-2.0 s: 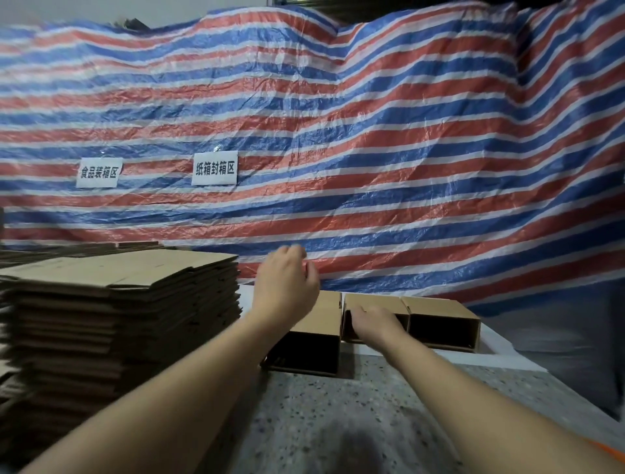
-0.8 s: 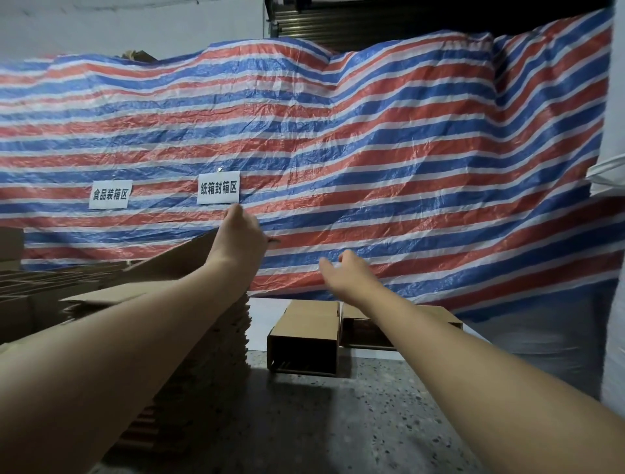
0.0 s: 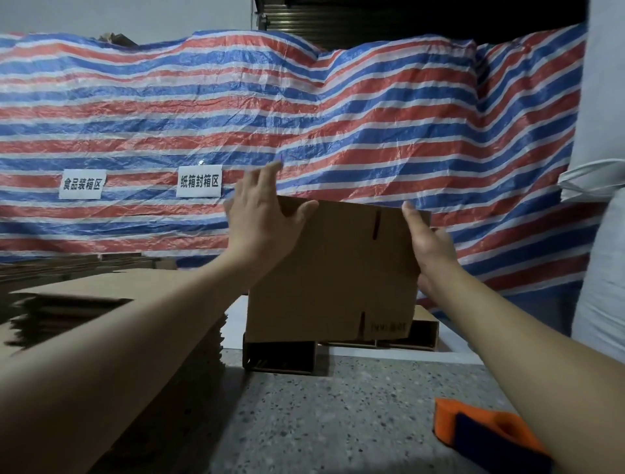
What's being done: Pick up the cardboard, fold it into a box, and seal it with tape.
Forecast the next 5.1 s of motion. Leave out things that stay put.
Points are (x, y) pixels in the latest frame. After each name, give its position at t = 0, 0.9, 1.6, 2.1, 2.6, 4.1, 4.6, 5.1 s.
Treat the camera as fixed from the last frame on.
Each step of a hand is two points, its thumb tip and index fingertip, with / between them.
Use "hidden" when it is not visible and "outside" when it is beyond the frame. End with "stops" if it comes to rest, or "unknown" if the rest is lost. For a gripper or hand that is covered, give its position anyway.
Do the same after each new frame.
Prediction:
brown cardboard box: (334, 272) (340, 362) (335, 367) (338, 368) (357, 373) hidden (360, 378) (358, 376)
left hand: (312, 199)/(284, 165) (297, 295)/(296, 304) unknown
right hand: (406, 198)/(405, 223) (389, 300)/(387, 316) (384, 303)/(384, 319) (392, 299)/(385, 319) (402, 303)/(385, 324) unknown

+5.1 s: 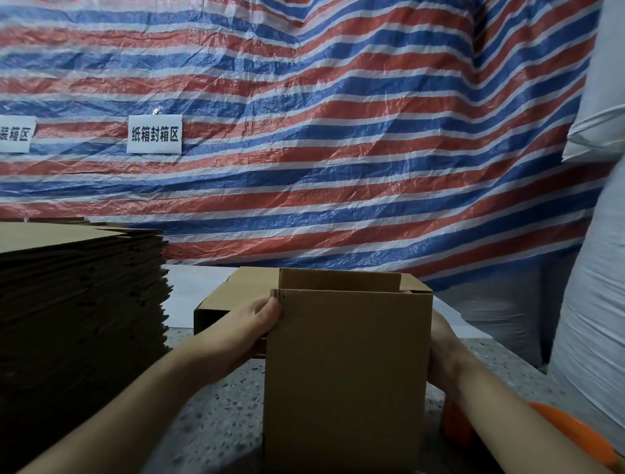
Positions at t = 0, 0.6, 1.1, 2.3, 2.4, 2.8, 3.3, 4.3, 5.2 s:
brown cardboard box: (347, 374) (349, 376) (349, 379) (349, 383) (351, 384) (350, 386) (349, 392) (348, 389) (339, 380)
orange and blue tape dispenser: (537, 435) (537, 435) (537, 435) (537, 435) (537, 435) (537, 435) (537, 435) (459, 247) (350, 261)
left hand: (288, 308)/(308, 311) (295, 299)/(286, 272) (296, 302)/(288, 276) (358, 327)/(351, 288) (358, 330)/(346, 304) (355, 329)/(348, 309) (355, 328)/(345, 306) (355, 325)/(346, 307) (269, 253)/(306, 280)
right hand: (386, 297)/(375, 313) (397, 279)/(370, 294) (388, 304)/(376, 274) (385, 299)/(375, 313) (381, 298)/(377, 315) (385, 300)/(369, 309) (461, 371)/(510, 390) (427, 209)/(443, 247) (333, 228)/(359, 256)

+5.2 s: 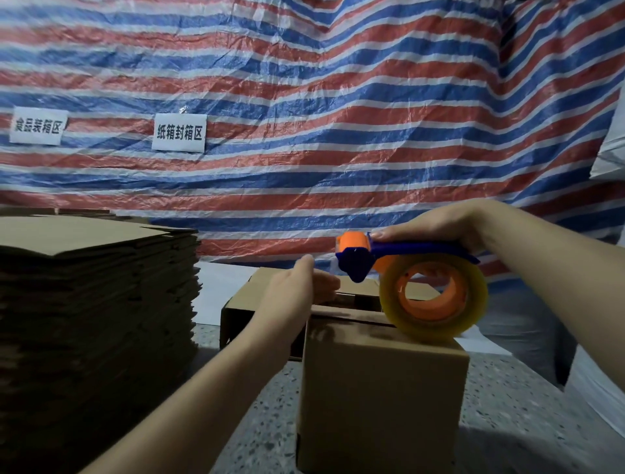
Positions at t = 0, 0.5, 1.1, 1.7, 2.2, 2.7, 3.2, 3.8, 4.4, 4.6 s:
orange and blue tape dispenser: (415, 279) (411, 280) (429, 283) (459, 279) (438, 272) (421, 278) (414, 281) stops
left hand: (306, 259)/(342, 287) (328, 271)/(345, 294) (323, 284)/(342, 306) (323, 292)/(333, 313) (309, 286)/(318, 306) (300, 270)/(299, 299) (297, 300)/(290, 318) (310, 314)/(303, 348) (298, 320)/(303, 348) (304, 287)/(306, 301)
right hand: (373, 238)/(392, 267) (366, 243)/(384, 265) (374, 253)/(391, 263) (402, 250)/(429, 265) (389, 242)/(410, 258) (371, 254)/(396, 264) (357, 267)/(393, 275) (355, 270)/(391, 278) (355, 267)/(386, 277) (356, 269)/(386, 277)

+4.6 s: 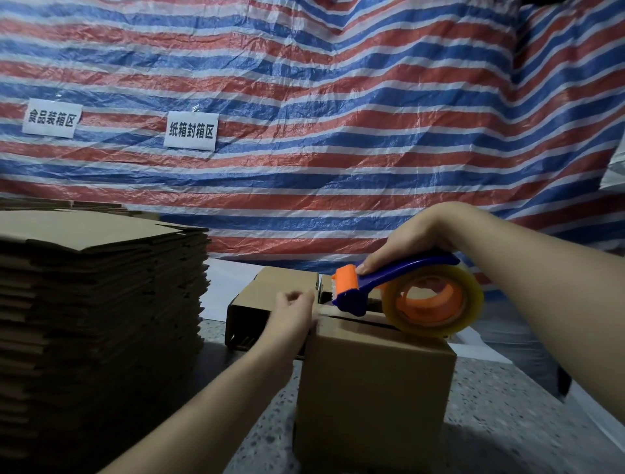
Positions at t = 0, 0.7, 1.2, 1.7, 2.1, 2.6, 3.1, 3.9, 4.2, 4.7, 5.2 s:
brown cardboard box: (376, 389) (375, 385) (380, 390) (383, 391) (382, 393) (385, 395) (389, 398) (386, 396) stops
orange and blue tape dispenser: (414, 291) (429, 288) (462, 303) (488, 302) (522, 319) (553, 311) (554, 342) (567, 358) (589, 388) (561, 450) (590, 464)
left hand: (309, 289)/(310, 302) (329, 311)/(339, 311) (334, 308)/(332, 305) (354, 316)/(350, 313) (356, 312)/(349, 309) (398, 320)/(390, 314) (422, 309)/(405, 327) (455, 326)/(410, 321) (452, 325)/(411, 326) (461, 333)/(412, 325) (458, 328)/(412, 325)
right hand: (359, 274)/(388, 282) (367, 279)/(411, 282) (401, 301)/(443, 297) (425, 299)/(464, 295) (459, 312)/(491, 309) (489, 303)/(521, 306) (477, 324)/(522, 331) (482, 353)/(517, 339) (512, 389)/(527, 356) (492, 433)/(532, 440) (455, 337)/(424, 373)

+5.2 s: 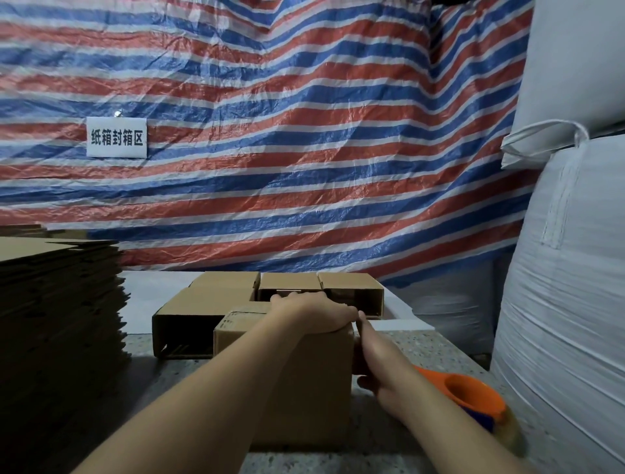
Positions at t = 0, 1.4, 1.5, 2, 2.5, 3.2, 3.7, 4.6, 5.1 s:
brown cardboard box: (293, 376) (281, 398) (281, 405) (289, 365) (291, 312) (286, 317) (262, 318) stops
brown cardboard box: (27, 247) (27, 247) (27, 247) (27, 247) (27, 247) (27, 247) (27, 247) (27, 247) outside
left hand: (358, 305)/(327, 308) (236, 338)/(237, 360) (240, 347)/(242, 370) (247, 349)/(248, 362) (253, 303)/(252, 299) (262, 314)/(254, 293) (277, 299)/(270, 312) (63, 244)/(51, 221) (1, 275)/(7, 264)
right hand: (357, 313)/(336, 350) (333, 316)/(353, 337) (339, 331)/(352, 353) (345, 351)/(339, 348) (329, 296)/(325, 297) (322, 300)/(320, 311) (353, 292)/(357, 319) (228, 241)/(244, 213) (151, 233)/(163, 203)

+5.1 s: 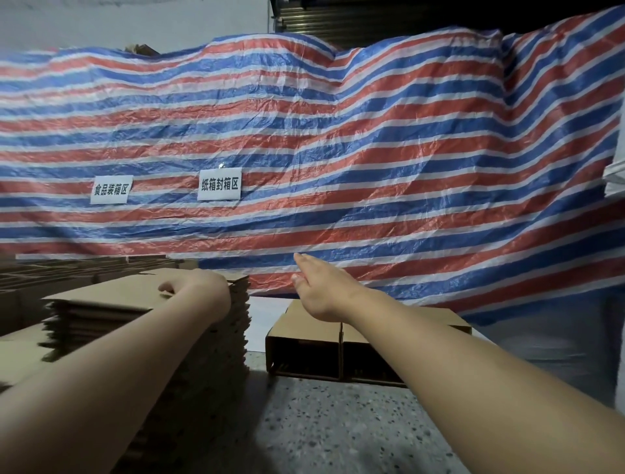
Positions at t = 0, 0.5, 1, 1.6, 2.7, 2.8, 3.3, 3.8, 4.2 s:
brown cardboard box: (142, 289) (171, 242) (332, 224) (370, 288) (369, 381) (368, 385) (371, 389) (380, 383) (378, 396)
left hand: (198, 301)/(196, 292) (239, 231)/(240, 235) (320, 152)/(305, 163) (315, 204)/(301, 218) (321, 297)/(316, 306) (321, 300)/(317, 312) (332, 301)/(314, 314) (328, 294)/(344, 309) (313, 308)/(337, 322)
right hand: (294, 274)/(296, 249) (281, 257)/(305, 225) (416, 133)/(424, 156) (460, 202)/(454, 226) (427, 301)/(420, 323) (425, 306)/(414, 326) (427, 308)/(414, 320) (429, 295)/(406, 316) (426, 320)/(407, 337)

